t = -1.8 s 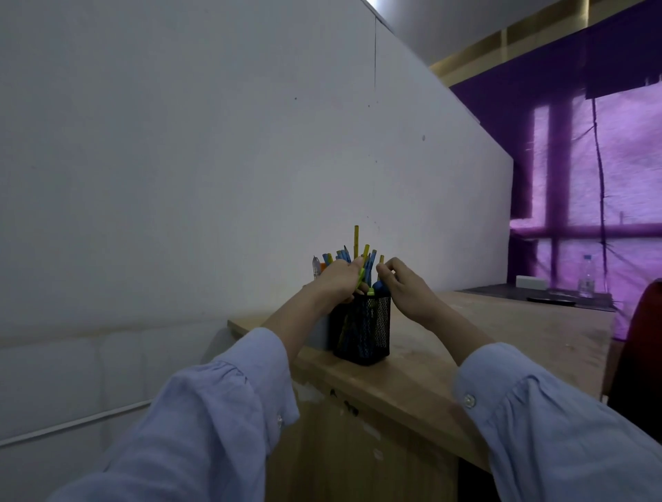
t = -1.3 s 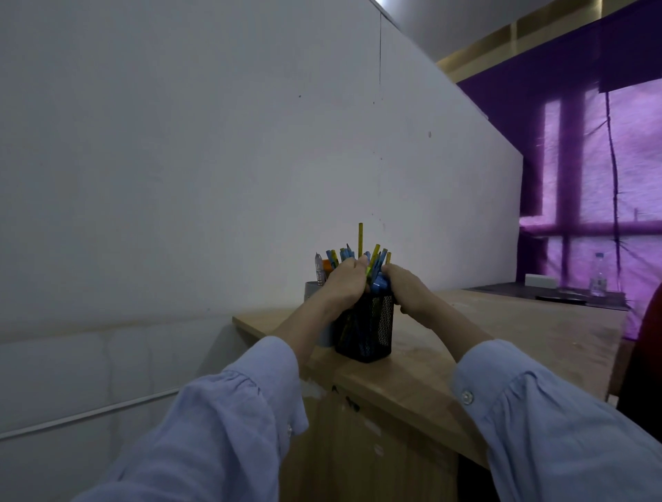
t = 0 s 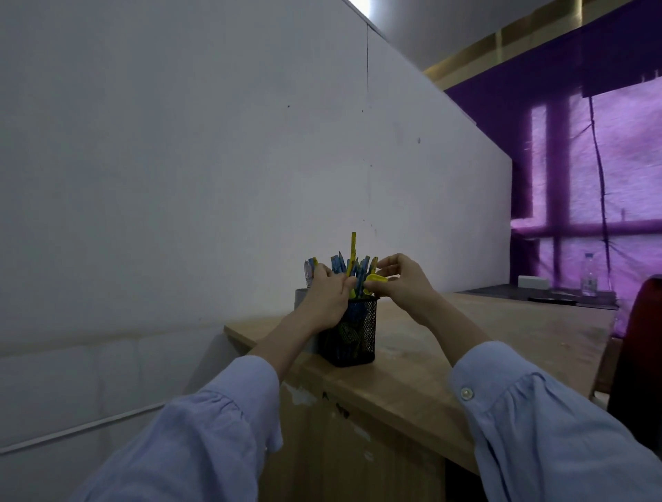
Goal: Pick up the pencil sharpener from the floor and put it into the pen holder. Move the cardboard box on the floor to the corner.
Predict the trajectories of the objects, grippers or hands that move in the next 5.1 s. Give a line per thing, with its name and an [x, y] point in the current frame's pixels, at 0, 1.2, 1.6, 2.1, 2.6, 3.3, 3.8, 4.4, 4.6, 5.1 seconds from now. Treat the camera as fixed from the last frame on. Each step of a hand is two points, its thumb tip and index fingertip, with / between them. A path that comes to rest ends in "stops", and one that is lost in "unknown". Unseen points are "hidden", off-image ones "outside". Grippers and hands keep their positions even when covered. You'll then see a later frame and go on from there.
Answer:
left hand: [349, 276]/[347, 289] [347, 280]/[338, 304] [349, 282]/[334, 311] [349, 284]/[341, 296] [264, 311]/[259, 307] unknown
right hand: [366, 286]/[378, 271] [368, 261]/[360, 292] [354, 269]/[379, 299] [374, 255]/[361, 293] [312, 262]/[331, 294] outside unknown

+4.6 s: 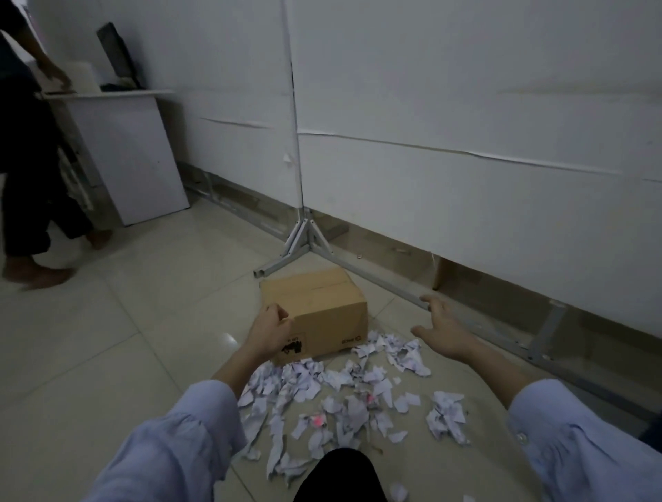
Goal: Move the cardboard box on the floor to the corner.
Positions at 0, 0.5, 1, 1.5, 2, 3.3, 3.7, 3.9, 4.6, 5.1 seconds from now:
brown cardboard box: [316, 313] [316, 313] [315, 305] [312, 308] [310, 308] [278, 246] [277, 238] [281, 235] [280, 200] [225, 195]
left hand: [290, 314]/[286, 315] [270, 320]/[265, 328] [278, 305]/[261, 321] [281, 307]/[277, 322] [276, 307]/[268, 320] [228, 242]/[222, 261] [222, 233]/[217, 256] [227, 232]/[221, 255] [231, 197]/[226, 219] [177, 190]/[174, 210]
right hand: [412, 327]/[420, 298] [374, 301]/[387, 290] [348, 295]/[369, 286] [345, 294]/[357, 299] [345, 295]/[357, 298] [326, 245]/[340, 252] [327, 233]/[343, 243] [331, 230]/[346, 240] [327, 194]/[342, 202] [268, 194]/[283, 203]

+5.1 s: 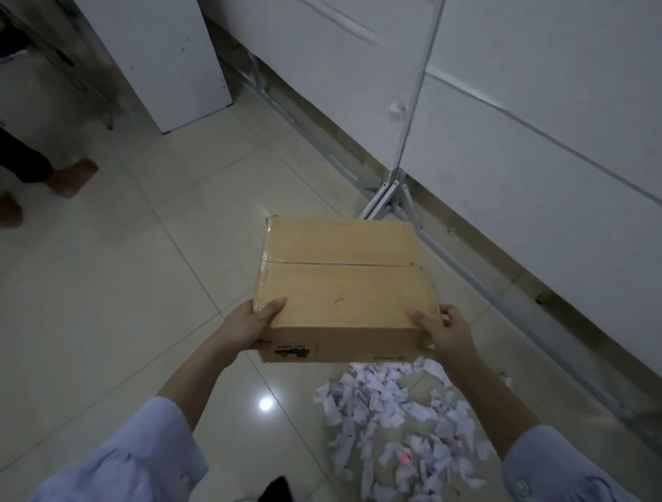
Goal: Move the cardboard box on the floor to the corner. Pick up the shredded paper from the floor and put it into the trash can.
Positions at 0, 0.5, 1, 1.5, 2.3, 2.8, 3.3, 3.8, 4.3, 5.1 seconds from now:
brown cardboard box: [343, 289] [295, 269] [284, 219] [278, 198] [305, 182] [312, 191] [324, 192] stops
left hand: [283, 294]/[275, 302] [231, 258]/[229, 270] [235, 207]/[231, 221] [235, 186]/[229, 201] [266, 170]/[258, 176] [285, 200]/[276, 203] [308, 217]/[306, 213] [303, 206]/[301, 207] [317, 199]/[316, 196] [358, 267]/[358, 257]
right hand: [409, 307]/[424, 308] [340, 275]/[355, 276] [322, 207]/[334, 209] [311, 187]/[322, 186] [324, 189]/[331, 189] [346, 192]/[351, 186] [358, 184]/[357, 187] [344, 195]/[353, 189] [354, 238]/[362, 235] [368, 313]/[387, 317]

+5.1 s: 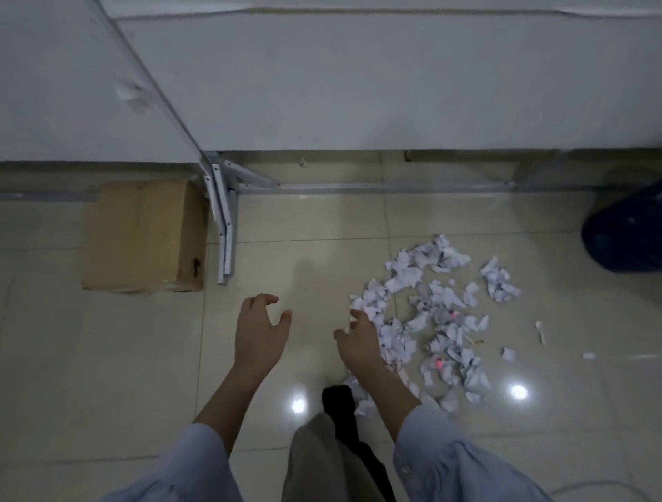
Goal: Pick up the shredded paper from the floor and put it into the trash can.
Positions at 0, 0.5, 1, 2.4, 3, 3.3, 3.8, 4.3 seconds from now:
left hand: [288, 308]/[276, 296] [393, 336]/[379, 323] [458, 362]/[428, 346] [425, 402]/[397, 404] [398, 369]/[370, 375] [395, 356]/[350, 372] [404, 374]/[349, 369] [408, 350]/[368, 338]
right hand: [338, 330]/[351, 311] [439, 391]/[444, 373] [533, 399]/[545, 372] [483, 368]/[475, 328] [409, 340]/[403, 316] [391, 324]/[385, 296] [390, 319]/[381, 280] [388, 339]/[375, 320]

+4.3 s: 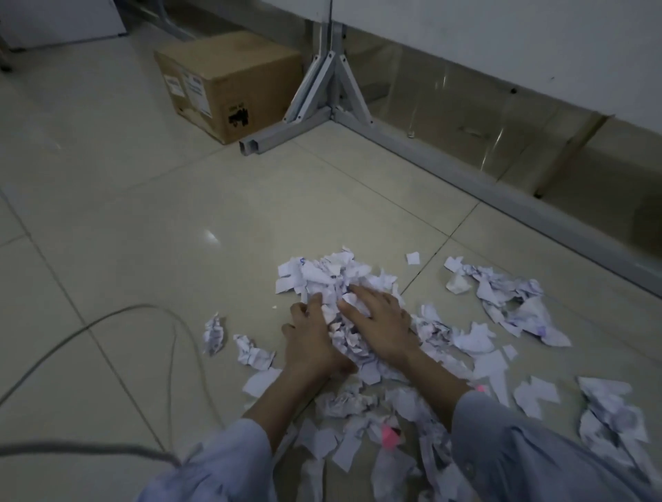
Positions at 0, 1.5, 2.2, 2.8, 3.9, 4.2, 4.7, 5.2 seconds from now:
handful of white paper scraps: [342, 321] outside hidden hidden hidden hidden hidden hidden
left hand: [358, 364]/[317, 291] outside unknown
right hand: [341, 301]/[348, 284] outside unknown

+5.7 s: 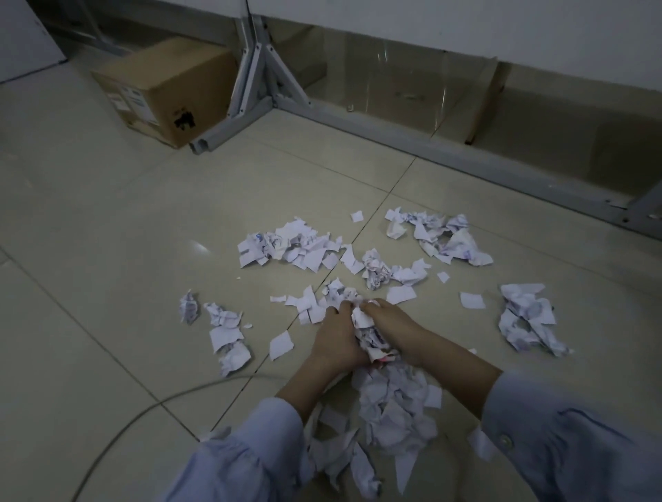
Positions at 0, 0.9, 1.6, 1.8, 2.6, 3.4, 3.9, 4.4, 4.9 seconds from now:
handful of white and pink paper scraps: [370, 333] [547, 232] outside outside outside hidden hidden hidden hidden
clump of crumpled white paper: [530, 319] [530, 319] [530, 319] [530, 319] [530, 319] [530, 319] [530, 319] [521, 316] [418, 299]
left hand: [384, 350]/[361, 308] [575, 244]/[554, 216] outside outside outside outside [357, 215]/[340, 185] [260, 297]/[216, 270] [296, 265]/[262, 239]
right hand: [361, 300]/[357, 307] [569, 183]/[549, 197] outside outside outside outside [556, 264]/[583, 243] [491, 310]/[530, 284] [392, 279]/[414, 245]

